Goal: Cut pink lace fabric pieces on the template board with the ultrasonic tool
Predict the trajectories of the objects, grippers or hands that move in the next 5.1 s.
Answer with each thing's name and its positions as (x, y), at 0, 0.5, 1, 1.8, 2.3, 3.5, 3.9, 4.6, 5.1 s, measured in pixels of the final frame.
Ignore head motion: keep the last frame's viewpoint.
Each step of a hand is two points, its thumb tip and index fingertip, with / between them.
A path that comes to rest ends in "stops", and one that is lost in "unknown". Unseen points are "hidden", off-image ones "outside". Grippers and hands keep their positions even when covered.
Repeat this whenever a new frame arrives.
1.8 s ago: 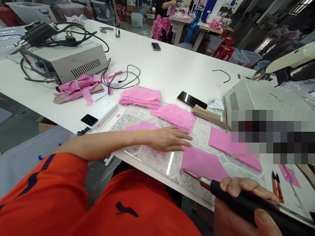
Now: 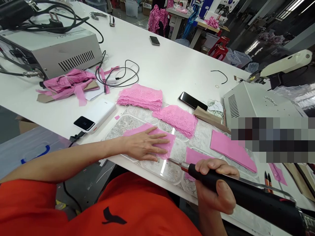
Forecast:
black-handled ultrasonic tool: (232, 189) (228, 184) (194, 165) (175, 157) (164, 146) (151, 139) (149, 139) (185, 133) (208, 133)
left hand: (156, 161)/(166, 154) (140, 140)/(153, 138) (119, 133)/(138, 136) (126, 131)/(144, 135) (112, 135)/(131, 134) (111, 135)/(125, 138) (113, 136)/(125, 139) (121, 137)/(132, 136) (142, 139)/(149, 137)
right hand: (219, 180)/(219, 173) (219, 182)/(221, 170) (187, 161)/(188, 150) (166, 150)/(167, 138) (150, 139)/(151, 128) (138, 134)/(140, 124) (136, 134)/(138, 127) (169, 124)/(172, 118) (191, 125)/(194, 120)

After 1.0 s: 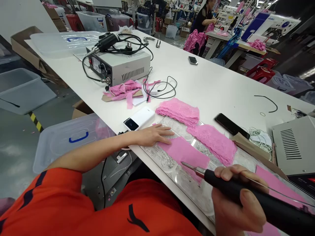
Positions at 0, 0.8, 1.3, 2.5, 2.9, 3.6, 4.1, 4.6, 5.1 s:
black-handled ultrasonic tool: (253, 199) (232, 183) (222, 167) (208, 156) (205, 155) (246, 160) (277, 169) outside outside
left hand: (155, 138)/(171, 145) (161, 138)/(178, 146) (148, 138)/(165, 142) (148, 138)/(160, 144) (149, 138)/(160, 144) (159, 142)/(168, 144) (178, 150)/(183, 150) (198, 166)/(201, 162) (203, 173)/(209, 165)
right hand: (242, 192)/(244, 179) (218, 171)/(221, 159) (202, 155)/(206, 145) (190, 146)/(194, 138) (187, 146)/(191, 140) (224, 145)/(228, 141) (249, 153)/(254, 149) (286, 183)/(292, 177) (290, 184)/(297, 179)

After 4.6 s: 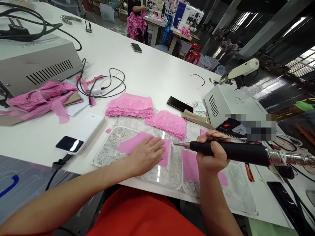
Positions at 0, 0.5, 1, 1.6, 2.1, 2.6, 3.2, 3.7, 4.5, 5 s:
black-handled ultrasonic tool: (229, 151) (232, 151) (231, 150) (223, 148) (222, 148) (212, 142) (180, 129) (179, 128) (158, 137) (152, 138)
left hand: (162, 156)/(164, 150) (168, 159)/(171, 149) (168, 159)/(172, 151) (168, 160)/(172, 153) (169, 162)/(172, 154) (138, 152)/(143, 145) (127, 153)/(131, 149) (127, 153)/(131, 148) (118, 166)/(124, 157) (119, 165)/(123, 157)
right hand: (211, 144)/(213, 138) (213, 143)/(216, 137) (213, 142)/(215, 136) (207, 141)/(210, 136) (204, 141)/(208, 138) (192, 133)/(195, 129) (164, 124)/(167, 121) (163, 124)/(167, 123) (142, 134)/(144, 130) (135, 135)/(139, 132)

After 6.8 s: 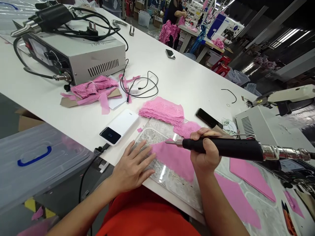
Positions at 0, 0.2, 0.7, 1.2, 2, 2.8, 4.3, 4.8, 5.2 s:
black-handled ultrasonic tool: (224, 147) (223, 147) (224, 146) (222, 146) (233, 145) (240, 152) (280, 178) (279, 178) (269, 173)
left hand: (152, 168)/(156, 155) (152, 168)/(156, 155) (152, 167)/(155, 155) (152, 167)/(156, 155) (151, 166)/(157, 155) (152, 165)/(158, 155) (149, 162)/(159, 154) stops
right hand: (204, 140)/(206, 138) (203, 139)/(205, 136) (204, 139)/(206, 136) (202, 138)/(205, 136) (212, 137)/(215, 135) (219, 141)/(221, 141) (253, 163)/(256, 161) (252, 162)/(255, 160) (245, 158)/(247, 156)

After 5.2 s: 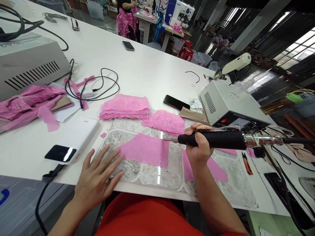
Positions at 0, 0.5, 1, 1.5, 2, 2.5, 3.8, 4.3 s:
black-handled ultrasonic tool: (214, 140) (212, 138) (230, 150) (227, 149) (236, 154) (232, 156) (254, 154) (252, 154)
left hand: (119, 169)/(126, 156) (118, 168)/(125, 156) (118, 169)/(125, 157) (118, 169)/(125, 157) (119, 168)/(127, 157) (119, 168)/(126, 156) (194, 183)/(193, 166) (194, 183)/(193, 166)
right hand: (196, 134)/(198, 131) (196, 133)/(198, 131) (209, 144)/(211, 141) (207, 144)/(208, 141) (213, 149)/(214, 145) (210, 152)/(211, 148) (233, 148)/(234, 143) (230, 147)/(232, 143)

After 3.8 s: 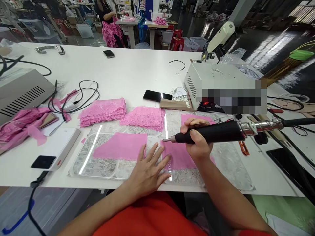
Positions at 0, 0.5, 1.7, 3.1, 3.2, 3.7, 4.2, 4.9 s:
black-handled ultrasonic tool: (211, 134) (209, 134) (268, 141) (260, 140) (264, 142) (239, 139) (246, 141) (242, 142)
left hand: (171, 174)/(171, 157) (171, 174)/(171, 157) (172, 165)/(172, 149) (172, 168)/(170, 151) (171, 169)/(170, 153) (168, 171)/(167, 157) stops
right hand: (191, 131)/(193, 126) (189, 131)/(191, 126) (243, 133)/(244, 130) (236, 134)/(238, 131) (238, 136)/(240, 131) (216, 134)/(218, 130) (223, 136)/(225, 132) (218, 135)/(220, 133)

